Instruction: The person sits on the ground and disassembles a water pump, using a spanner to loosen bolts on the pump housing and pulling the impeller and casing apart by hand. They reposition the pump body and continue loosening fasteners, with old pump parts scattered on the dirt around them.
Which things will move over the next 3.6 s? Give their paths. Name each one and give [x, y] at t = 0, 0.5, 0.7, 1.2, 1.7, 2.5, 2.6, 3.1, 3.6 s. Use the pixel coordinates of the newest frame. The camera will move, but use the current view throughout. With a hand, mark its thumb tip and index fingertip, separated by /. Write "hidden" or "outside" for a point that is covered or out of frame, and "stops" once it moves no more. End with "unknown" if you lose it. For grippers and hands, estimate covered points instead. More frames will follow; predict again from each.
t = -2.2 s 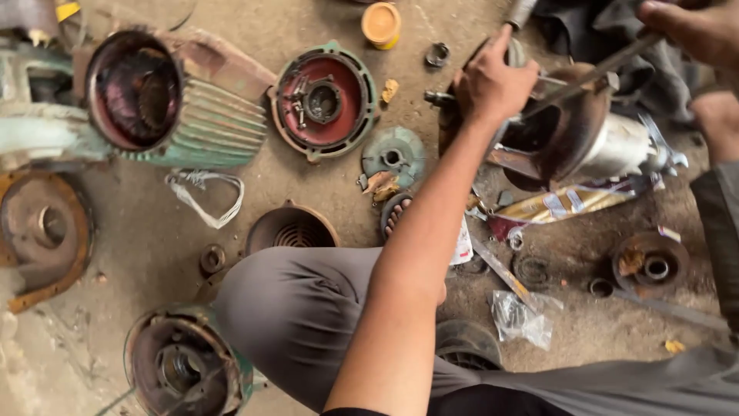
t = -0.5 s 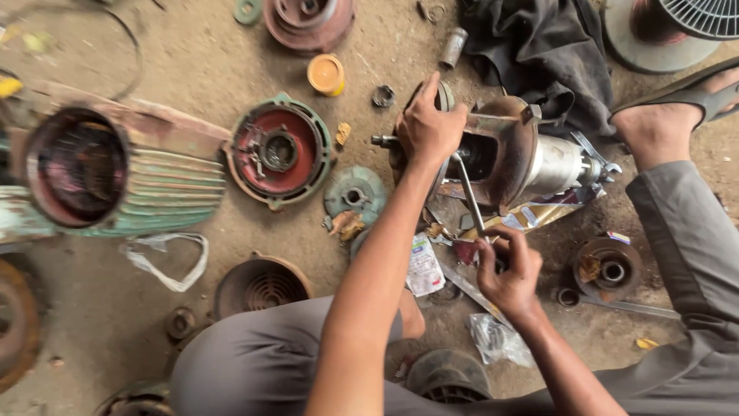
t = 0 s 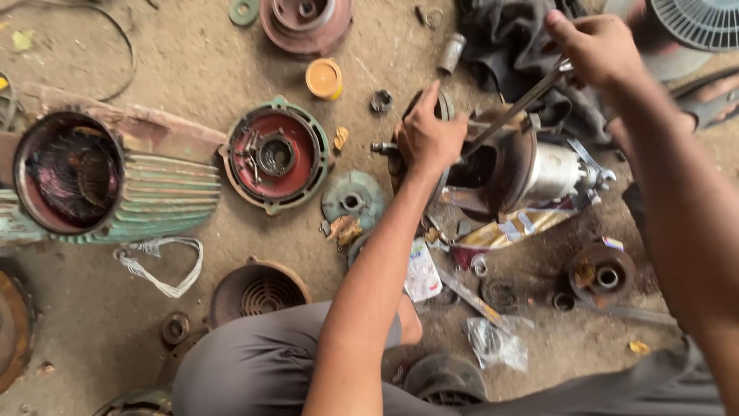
long steel ring spanner: [520, 106] [535, 126] [516, 212] [465, 218] [466, 212] [521, 104] [526, 109] [511, 207] [470, 214]
right hand: [552, 24]/[556, 39] [563, 99]/[568, 89] [534, 245]/[538, 228] [461, 264]/[464, 244] [462, 260]/[468, 242] outside/[586, 4] [565, 38]/[570, 52] [533, 247]/[542, 226] [472, 261]/[475, 240]

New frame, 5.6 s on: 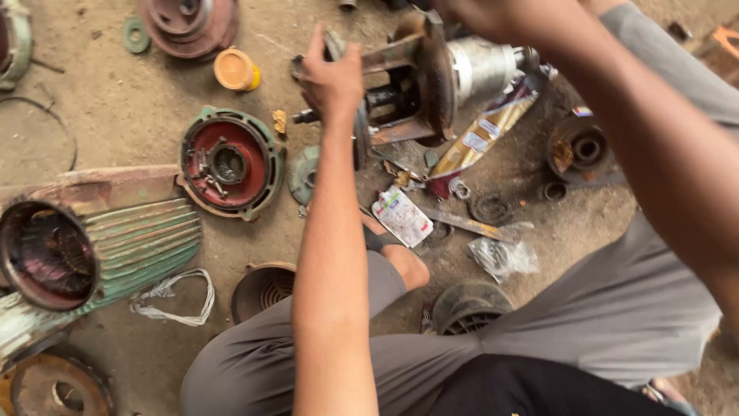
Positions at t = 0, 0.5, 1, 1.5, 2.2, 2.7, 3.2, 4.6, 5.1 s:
long steel ring spanner: hidden [406, 139] [422, 116] [420, 112] hidden hidden [452, 47] [421, 88] hidden
rusty pump housing with silver rotor and shaft: [423, 86] [424, 78] [426, 72] [424, 77] [425, 79] [430, 74] [439, 77] [431, 72] [432, 74]
left hand: [350, 53]/[315, 28] [353, 44]/[315, 17] [357, 28]/[322, 7] [354, 45]/[322, 23] [351, 47]/[318, 23] [356, 40]/[320, 18] [356, 36]/[346, 39] [357, 39]/[350, 54] [358, 33]/[339, 47]

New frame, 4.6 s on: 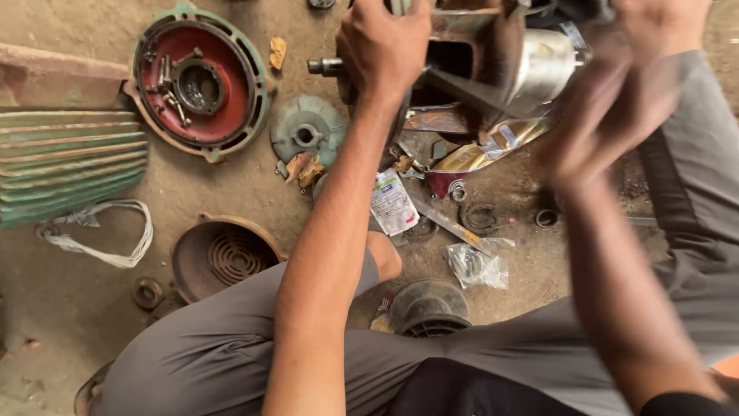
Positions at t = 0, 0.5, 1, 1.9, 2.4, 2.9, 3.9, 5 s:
long steel ring spanner: [485, 96] hidden hidden [442, 132] [450, 140] outside [459, 124] [480, 105]
rusty pump housing with silver rotor and shaft: [485, 69] [487, 73] [484, 69] [457, 65] [478, 63] [472, 65] [464, 60] [463, 53]
left hand: outside/[398, 9] outside outside outside [402, 5]/outside [396, 12]/outside outside [397, 13]/outside

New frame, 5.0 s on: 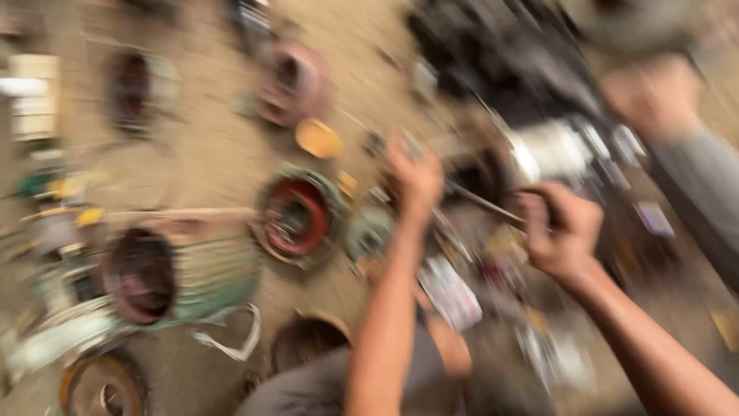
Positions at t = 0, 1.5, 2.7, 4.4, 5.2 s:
long steel ring spanner: [491, 208] [469, 193] hidden [463, 128] [470, 227]
left hand: [428, 152]/[400, 134] [423, 122]/[399, 106] [426, 118]/[396, 103] [417, 140]/[386, 113] [417, 142]/[393, 121]
right hand: [519, 190]/[513, 191] [529, 147]/[531, 127] unknown

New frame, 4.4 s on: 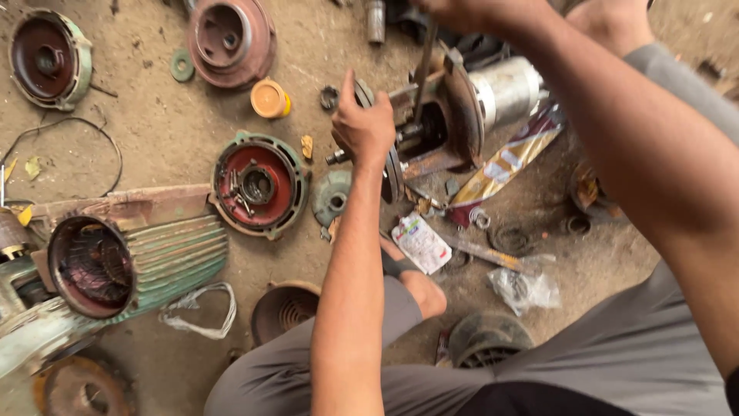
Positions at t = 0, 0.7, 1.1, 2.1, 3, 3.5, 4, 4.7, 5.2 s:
long steel ring spanner: [424, 67] [440, 173] [438, 173] hidden [467, 162] [445, 169] [439, 154] [452, 143] [412, 65]
left hand: [377, 86]/[340, 58] [378, 90]/[350, 69] [376, 88]/[349, 66] [376, 95]/[349, 64] [380, 91]/[353, 65] [377, 91]/[350, 65] [381, 79]/[346, 60] [389, 82]/[357, 60] [380, 93]/[340, 74]
right hand: [410, 3]/[423, 9] [458, 218]/[467, 210] [455, 216]/[464, 211] unknown

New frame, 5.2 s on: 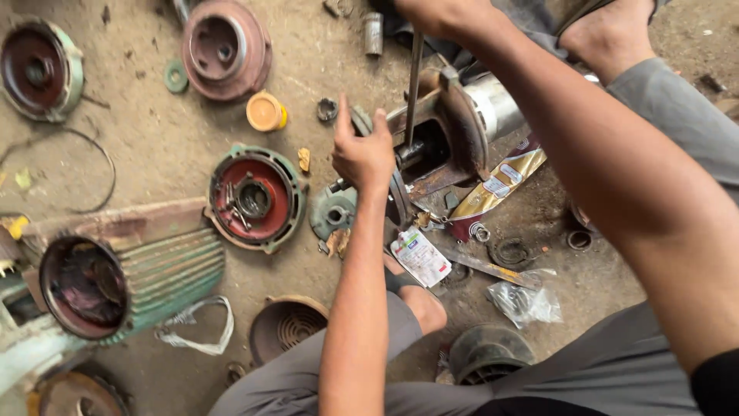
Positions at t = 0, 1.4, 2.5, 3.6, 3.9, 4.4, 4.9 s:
long steel ring spanner: [413, 81] [438, 194] [404, 94] [471, 172] [446, 198] [447, 190] hidden
rusty pump housing with silver rotor and shaft: [453, 132] [442, 131] [442, 134] [439, 139] [433, 134] [426, 139] [433, 139]
left hand: [381, 111]/[340, 92] [369, 109]/[337, 89] [375, 126]/[345, 89] [363, 127]/[335, 97] [359, 125]/[332, 98] [349, 128]/[325, 96] [360, 134]/[338, 99]
right hand: [394, 3]/[405, 8] [458, 244]/[457, 221] [377, 5]/[395, 19] [483, 181]/[498, 169] [467, 235]/[472, 231] [455, 233]/[456, 217] unknown

